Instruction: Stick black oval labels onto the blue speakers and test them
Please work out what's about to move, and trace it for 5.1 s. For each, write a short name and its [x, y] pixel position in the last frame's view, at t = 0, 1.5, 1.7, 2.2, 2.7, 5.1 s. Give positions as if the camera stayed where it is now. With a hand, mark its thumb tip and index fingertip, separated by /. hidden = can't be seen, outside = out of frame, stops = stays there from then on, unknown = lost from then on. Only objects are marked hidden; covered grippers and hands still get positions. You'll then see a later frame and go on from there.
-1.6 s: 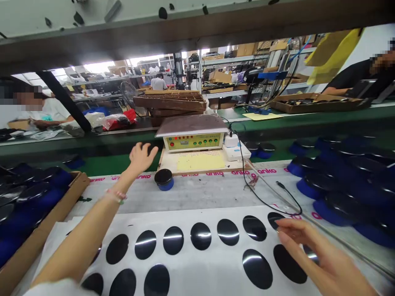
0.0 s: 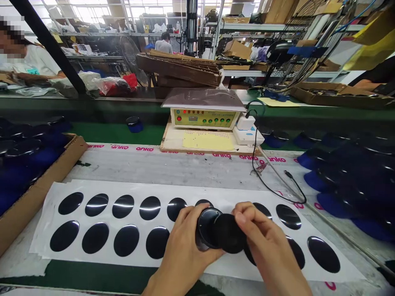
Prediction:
blue speaker with black top: [209, 228] [208, 229] [210, 228] [213, 229] [170, 133] hidden
blue speaker with black top: hidden hidden hidden [276, 137] [276, 137] [276, 126]
black oval label: [230, 233] [211, 227] [212, 226] [211, 227] hidden hidden
left hand: [221, 244]/[209, 206] [218, 241]/[209, 206] [216, 240]/[207, 205] [210, 233]/[212, 205] [182, 137]/[176, 127] [299, 130]/[296, 123]
right hand: [240, 214]/[244, 229] [220, 213]/[223, 222] [221, 210]/[227, 203] [226, 207]/[214, 220] [294, 165]/[296, 160] unknown

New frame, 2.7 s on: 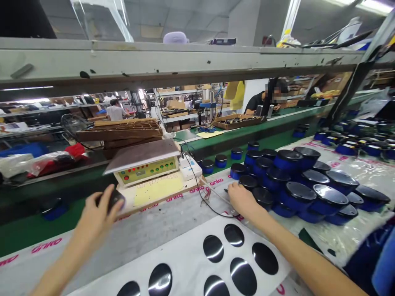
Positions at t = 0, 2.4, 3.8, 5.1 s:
blue speaker with black top: [112, 201] hidden outside outside
blue speaker with black top: [207, 166] [206, 158] [153, 250] [157, 243]
black test cable: [228, 192] hidden [177, 240] [180, 243]
left hand: [123, 203]/[118, 192] [217, 157]/[215, 153] [134, 236]/[154, 229] [152, 260]/[154, 245]

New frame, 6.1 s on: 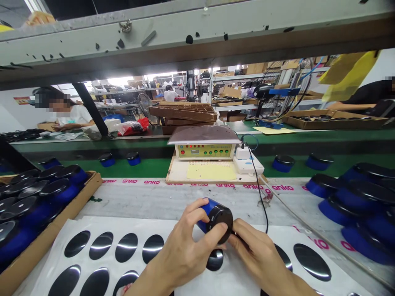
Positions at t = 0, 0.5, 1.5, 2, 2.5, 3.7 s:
blue speaker with black top: [215, 220] [213, 222] [220, 233] [225, 239] [207, 214] [185, 192]
blue speaker with black top: [283, 163] [283, 163] [283, 163] [283, 163] [283, 163] [208, 238]
black test cable: [236, 235] [234, 233] [260, 236] [258, 227] [288, 219] [284, 293]
left hand: [214, 233]/[224, 227] [217, 236]/[219, 228] [232, 243]/[217, 200] [231, 244]/[224, 211] [215, 219]/[202, 191] [216, 238]/[231, 230]
right hand: [230, 232]/[227, 240] [231, 232]/[226, 238] [236, 244]/[248, 255] [240, 248]/[254, 249] [262, 208]/[273, 218] outside

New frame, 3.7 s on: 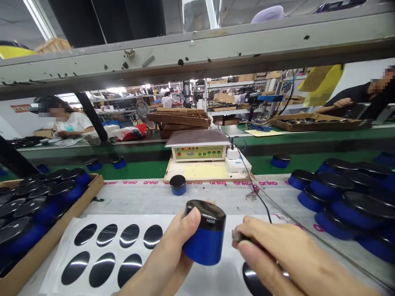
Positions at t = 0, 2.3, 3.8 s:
blue speaker with black top: [204, 233] [195, 186] [194, 185]
blue speaker with black top: [281, 160] [269, 160] [213, 209]
black test cable: [241, 237] [271, 190] [241, 209]
left hand: [198, 206]/[214, 208] [199, 190]/[197, 174] [201, 188]/[222, 195]
right hand: [249, 242]/[253, 262] [263, 151]/[268, 147] [246, 210]/[250, 230]

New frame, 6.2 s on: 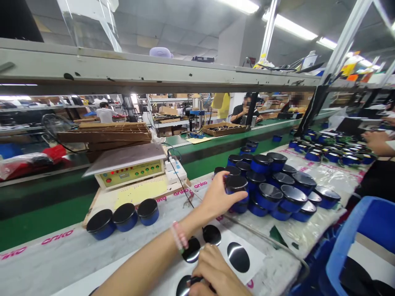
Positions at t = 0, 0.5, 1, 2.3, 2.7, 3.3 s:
blue speaker with black top: [236, 187] [147, 251] [130, 272] [154, 265] [154, 268] [164, 202]
black test cable: [195, 281] [181, 242] [153, 271] [171, 244] [189, 239] [209, 232]
left hand: [245, 192]/[233, 175] [130, 224]/[156, 223] [110, 240]/[137, 231] [133, 285]/[155, 280] [146, 286]/[164, 254] [208, 185]/[204, 172]
right hand: [190, 285]/[193, 286] [184, 243]/[180, 262] [153, 273]/outside [163, 284]/outside unknown

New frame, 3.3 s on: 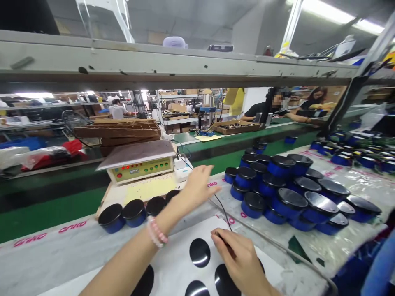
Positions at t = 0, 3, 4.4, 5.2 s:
blue speaker with black top: hidden [199, 242] [195, 202] [195, 202]
blue speaker with black top: hidden hidden [194, 224] [159, 249]
black test cable: [221, 237] [220, 251] [231, 236] [185, 258]
left hand: [220, 186]/[215, 171] [197, 254]/[202, 219] [186, 192]/[203, 204] [139, 219]/[170, 221]
right hand: [216, 237]/[210, 238] [218, 254]/[209, 242] [235, 241]/[226, 236] [184, 269]/[175, 257]

